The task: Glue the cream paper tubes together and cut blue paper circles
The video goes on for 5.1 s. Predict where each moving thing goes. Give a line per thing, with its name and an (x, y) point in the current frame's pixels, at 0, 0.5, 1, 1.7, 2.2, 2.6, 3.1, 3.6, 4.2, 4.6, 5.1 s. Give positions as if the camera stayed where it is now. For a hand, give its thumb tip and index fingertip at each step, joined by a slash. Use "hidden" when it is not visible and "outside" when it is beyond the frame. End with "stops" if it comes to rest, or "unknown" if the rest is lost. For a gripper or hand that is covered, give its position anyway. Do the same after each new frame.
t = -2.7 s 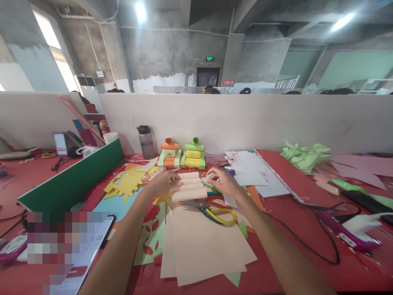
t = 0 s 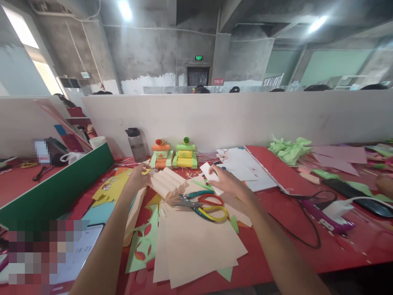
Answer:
row of cream paper tubes: (168, 184) (163, 184) (154, 178) (151, 178) stops
white paper strip: (209, 172) (197, 188) (190, 196) (188, 188) (201, 170) (200, 170) (199, 169) (197, 170) stops
left hand: (153, 174)/(151, 170) (147, 172)/(150, 168) (171, 193)/(175, 195) (178, 196)/(180, 196) (178, 185)/(180, 187) (181, 173)/(181, 175) (188, 176)/(184, 178) (186, 174)/(181, 176) (185, 174)/(180, 176) (185, 174)/(180, 176) (186, 175)/(183, 175)
right hand: (211, 181)/(210, 175) (200, 188)/(194, 190) (203, 202)/(197, 204) (201, 194)/(201, 194) (201, 172)/(202, 161) (198, 171)/(201, 167) (198, 170)/(201, 167) (197, 171)/(197, 168) stops

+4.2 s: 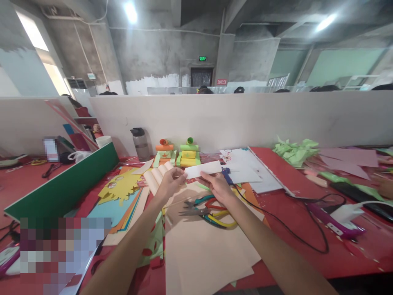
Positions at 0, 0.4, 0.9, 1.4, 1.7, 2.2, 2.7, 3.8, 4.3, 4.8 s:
white paper strip: (203, 170) (203, 170) (203, 171) (203, 171) (203, 171) (202, 171) (192, 161) (189, 160) (189, 162) (191, 163)
left hand: (189, 173)/(184, 176) (189, 173)/(184, 176) (190, 175)/(187, 175) (190, 175)/(188, 176) (191, 175)/(188, 176) (191, 176)/(188, 177) (180, 169)/(178, 170) (179, 167)/(176, 168) (180, 168)/(178, 170) (181, 169)/(178, 172)
right hand: (200, 172)/(201, 168) (200, 173)/(202, 166) (200, 173)/(201, 167) (200, 173)/(201, 166) (200, 173)/(201, 166) (200, 174)/(200, 167) (201, 183)/(199, 181) (198, 182)/(197, 182) (197, 183)/(197, 181) (202, 183)/(204, 179)

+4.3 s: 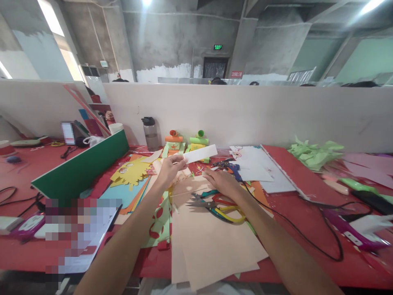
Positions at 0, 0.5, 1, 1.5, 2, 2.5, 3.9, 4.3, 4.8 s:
white paper strip: (200, 154) (202, 156) (208, 163) (210, 178) (210, 181) (210, 181) (210, 181) (210, 178) (211, 164)
light green pen: hidden hidden (217, 177) (227, 172) (219, 172) (217, 173) (219, 172) (226, 168) (236, 161)
left hand: (190, 159)/(188, 161) (192, 160)/(187, 163) (197, 166)/(193, 167) (207, 177)/(202, 180) (210, 181)/(204, 182) (211, 182)/(204, 182) (210, 182)/(203, 182) (207, 176)/(200, 178) (200, 171)/(196, 173)
right hand: (205, 176)/(205, 174) (210, 176)/(213, 173) (212, 181)/(210, 181) (223, 168)/(218, 163) (209, 173)/(205, 174) (208, 174)/(204, 176) (209, 173)/(205, 176) (215, 167)/(211, 167) (222, 159)/(226, 155)

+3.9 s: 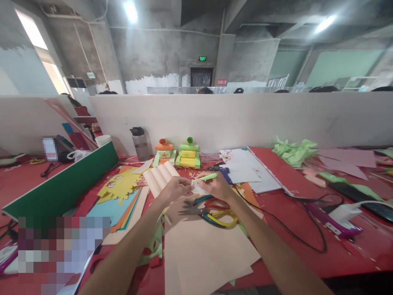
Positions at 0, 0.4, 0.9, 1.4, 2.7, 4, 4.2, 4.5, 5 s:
white paper strip: (200, 188) (200, 184) (200, 170) (201, 183) (191, 186) stops
light green pen: (208, 178) (213, 173) (223, 166) (217, 171) (203, 197) (203, 194) stops
left hand: (200, 189)/(194, 189) (196, 183)/(191, 185) (190, 178)/(187, 181) (187, 184)/(187, 189) (192, 189)/(185, 188) stops
right hand: (198, 180)/(195, 182) (203, 173)/(200, 173) (210, 165)/(214, 160) (207, 171)/(205, 166) (198, 203)/(197, 202) (198, 199)/(197, 199) stops

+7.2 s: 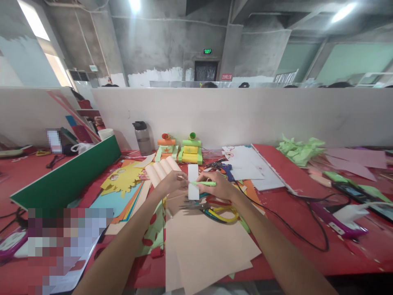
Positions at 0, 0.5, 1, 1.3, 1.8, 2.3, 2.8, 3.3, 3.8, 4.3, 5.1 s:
light green pen: (205, 184) (206, 181) (206, 181) (207, 179) (208, 179) (208, 177) (207, 174) stops
right hand: (198, 186)/(197, 186) (199, 183)/(197, 182) (199, 183)/(196, 182) (200, 179)/(197, 177) (200, 179)/(198, 179) (200, 177)/(197, 176) (202, 174)/(197, 172) (201, 174)/(197, 172) (202, 173)/(199, 171) stops

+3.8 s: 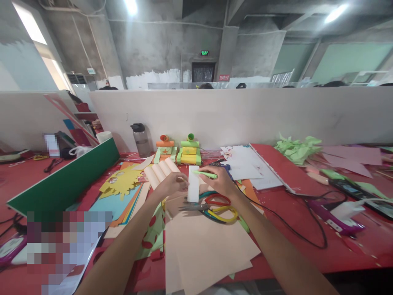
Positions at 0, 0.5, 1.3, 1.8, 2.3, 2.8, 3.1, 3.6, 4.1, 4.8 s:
white paper strip: (193, 184) (194, 183) (194, 183) (194, 184) (194, 184) (193, 175) (199, 168) (204, 176) (204, 174) (208, 193)
light green pen: (206, 174) (206, 173) (207, 172) (209, 172) (207, 173) (212, 165) (213, 165) (215, 168) (215, 167) (215, 178)
left hand: (190, 185)/(189, 185) (190, 185)/(189, 184) (191, 185)/(188, 184) (191, 185)/(189, 184) (191, 184)/(189, 184) (191, 177)/(189, 178) (188, 174)/(188, 173) (185, 186)/(192, 186) (187, 186)/(191, 186) (187, 169)/(184, 165)
right hand: (200, 174)/(197, 172) (201, 174)/(197, 172) (201, 172)/(198, 170) (202, 172)/(199, 170) (202, 173)/(199, 172) (204, 168)/(202, 167) (204, 170)/(207, 169) (210, 173)/(210, 173) (210, 172)/(211, 173) (212, 188)/(212, 187)

